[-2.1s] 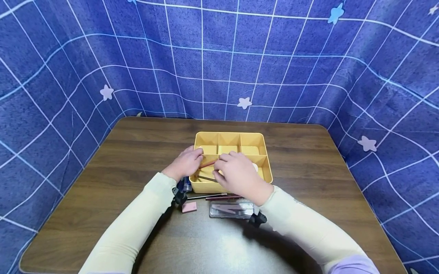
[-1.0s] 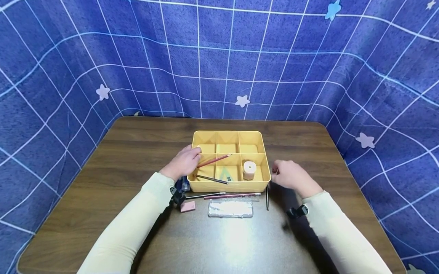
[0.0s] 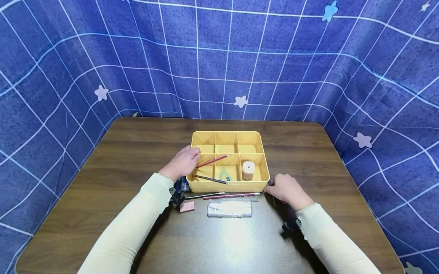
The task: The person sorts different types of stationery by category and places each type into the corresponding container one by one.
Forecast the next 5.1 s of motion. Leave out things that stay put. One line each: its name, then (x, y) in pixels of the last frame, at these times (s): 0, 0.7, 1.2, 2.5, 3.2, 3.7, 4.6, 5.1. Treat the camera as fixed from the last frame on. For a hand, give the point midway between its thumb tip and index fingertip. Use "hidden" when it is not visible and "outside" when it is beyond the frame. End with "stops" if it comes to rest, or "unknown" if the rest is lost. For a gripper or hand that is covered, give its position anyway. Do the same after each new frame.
dark pencil with white eraser tip: (273, 196) (267, 143) (233, 153) (207, 169) (207, 176) stops
right hand: (268, 191) (270, 159) (245, 164) (209, 167) (209, 171) (235, 152) (239, 212) (243, 206)

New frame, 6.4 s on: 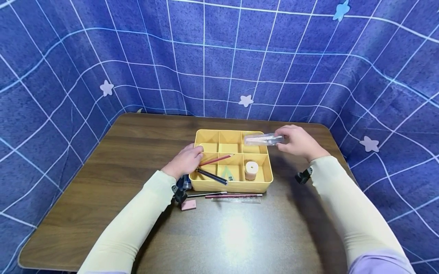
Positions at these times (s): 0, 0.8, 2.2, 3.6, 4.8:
red pencil: (233, 196) (233, 196) (233, 196) (240, 146) (227, 151)
right hand: (272, 141) (260, 142) (247, 198) (236, 167) (219, 156)

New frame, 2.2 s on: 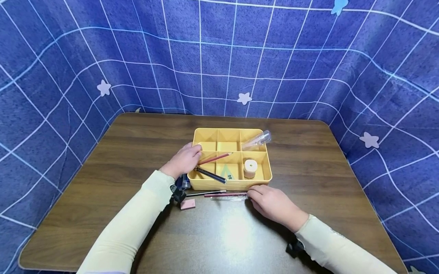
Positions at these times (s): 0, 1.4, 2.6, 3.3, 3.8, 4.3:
red pencil: (231, 195) (237, 145) (225, 150) (215, 170) (215, 174) (216, 173)
right hand: (245, 197) (233, 166) (216, 155) (213, 171) (216, 172) (236, 160)

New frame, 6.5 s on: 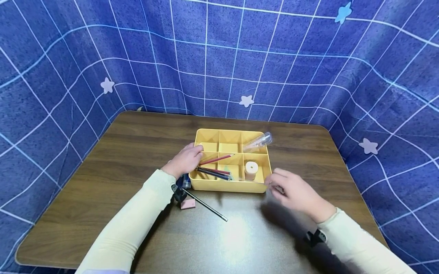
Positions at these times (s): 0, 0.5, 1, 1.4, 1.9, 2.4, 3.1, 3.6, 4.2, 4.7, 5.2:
transparent ruler: (250, 178) (256, 150) (245, 157) (240, 163) (236, 166) stops
clear glue bottle with blue cap: hidden hidden hidden hidden hidden hidden hidden (186, 165) (185, 166) (183, 161) (193, 125)
left hand: (197, 154) (197, 155) (197, 155) (197, 154) (197, 155) (198, 154) (197, 155) (187, 140) (187, 153) (182, 141) (187, 110)
right hand: (263, 187) (266, 164) (253, 164) (246, 163) (242, 162) (270, 141) (260, 150) stops

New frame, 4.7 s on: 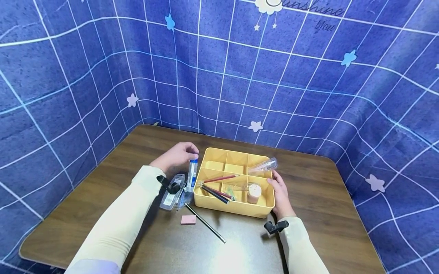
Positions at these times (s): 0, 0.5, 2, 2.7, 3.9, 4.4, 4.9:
clear glue bottle with blue cap: (193, 174) (206, 141) (218, 155) (223, 153) stops
pale green eraser: (189, 190) (189, 190) (189, 190) (189, 190) (193, 165) (218, 138) (240, 158)
left hand: (193, 155) (201, 127) (214, 149) (187, 148) (189, 165) (216, 139) (235, 157)

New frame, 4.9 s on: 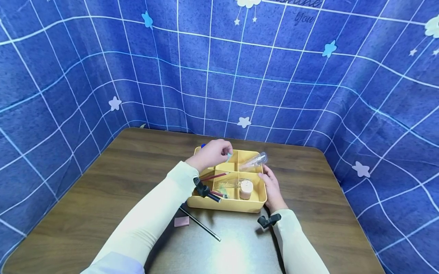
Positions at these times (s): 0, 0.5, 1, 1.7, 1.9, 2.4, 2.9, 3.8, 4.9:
pale green eraser: (229, 155) (226, 162) (222, 168) stops
dark blue pencil: (176, 184) (176, 184) (176, 184) (176, 184) (176, 183) (175, 172) (173, 159) (199, 168) (215, 186)
left hand: (224, 155) (222, 159) (213, 149) (177, 161) (179, 165) (180, 164) (176, 146) (202, 161) (211, 186)

